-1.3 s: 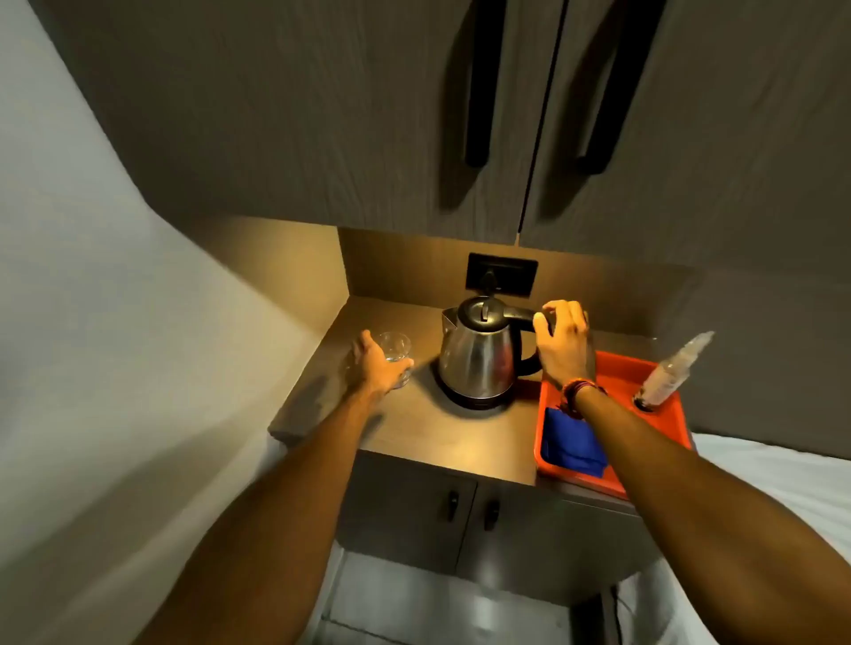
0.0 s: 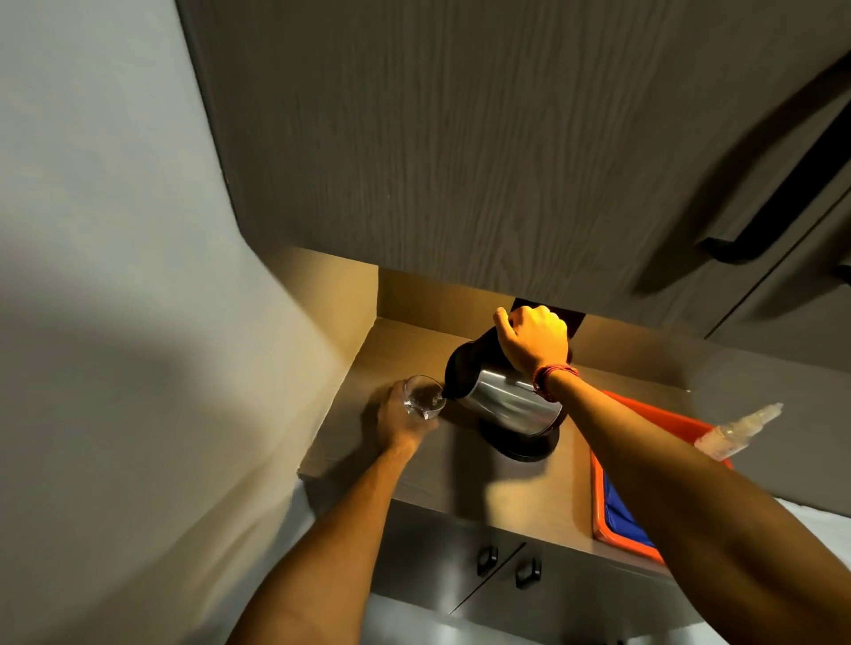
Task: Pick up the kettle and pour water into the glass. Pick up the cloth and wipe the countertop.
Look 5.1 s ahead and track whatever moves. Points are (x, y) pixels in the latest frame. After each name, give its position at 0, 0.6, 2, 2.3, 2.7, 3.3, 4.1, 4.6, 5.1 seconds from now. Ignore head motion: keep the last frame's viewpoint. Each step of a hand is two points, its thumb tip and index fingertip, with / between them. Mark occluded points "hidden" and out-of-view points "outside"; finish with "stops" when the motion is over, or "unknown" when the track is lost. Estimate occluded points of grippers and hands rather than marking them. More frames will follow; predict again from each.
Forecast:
steel electric kettle: (505, 387) (489, 382) (531, 385) (554, 386) (549, 394) stops
clear drinking glass: (423, 399) (417, 403) (419, 394) (443, 389) (457, 401) (457, 401) (457, 401) (457, 401) (435, 390)
folded blue cloth: (621, 515) (621, 515) (621, 515) (621, 515) (621, 515) (620, 498) (542, 464) (458, 469) (450, 464)
left hand: (442, 418)/(422, 385) (440, 427)/(422, 388) (432, 419)/(396, 380) (450, 419)/(417, 380) (453, 379)/(422, 341) (616, 505)/(604, 499) (541, 437)/(524, 439) (445, 435)/(403, 405) (447, 410)/(411, 385)
right hand: (501, 308)/(518, 341) (470, 304)/(494, 333) (591, 341)/(579, 349) (616, 357)/(607, 358) (627, 410)/(616, 412) (640, 503)/(640, 497) (567, 468)/(580, 452) (450, 477)/(456, 445) (434, 471)/(448, 437)

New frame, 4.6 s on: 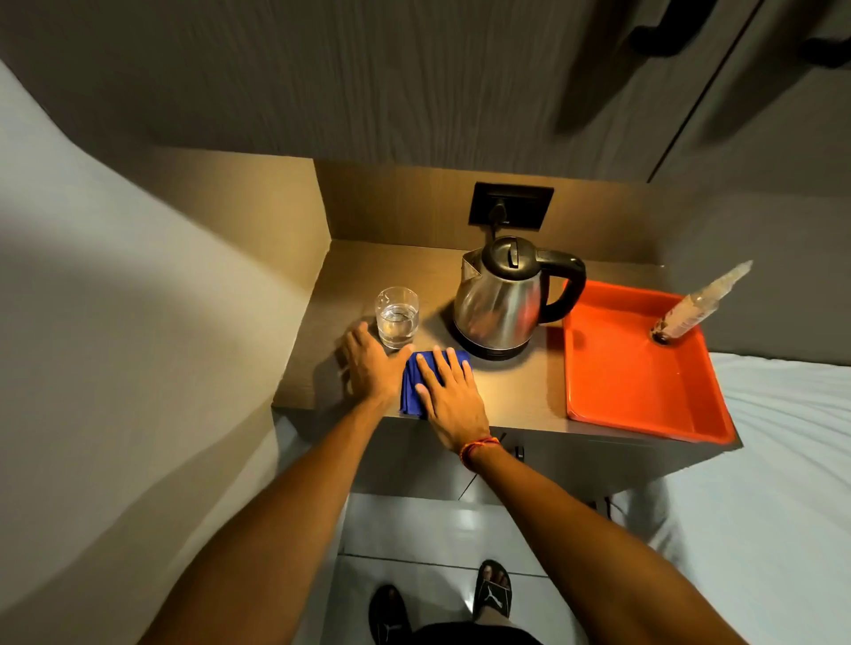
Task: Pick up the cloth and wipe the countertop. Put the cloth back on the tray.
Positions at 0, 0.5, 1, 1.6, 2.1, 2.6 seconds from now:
clear drinking glass: (396, 318) (384, 302) (325, 305) (330, 293) (389, 311) (378, 320)
folded blue cloth: (431, 380) (421, 367) (410, 304) (381, 350) (436, 371) (444, 370)
left hand: (411, 349)/(365, 327) (411, 325)/(371, 306) (357, 330)/(312, 305) (361, 311)/(317, 287) (413, 331)/(376, 306) (427, 356)/(402, 365)
right hand: (421, 388)/(425, 358) (405, 385)/(417, 352) (397, 319)/(407, 293) (371, 375)/(372, 340) (422, 382)/(432, 352) (456, 376)/(458, 381)

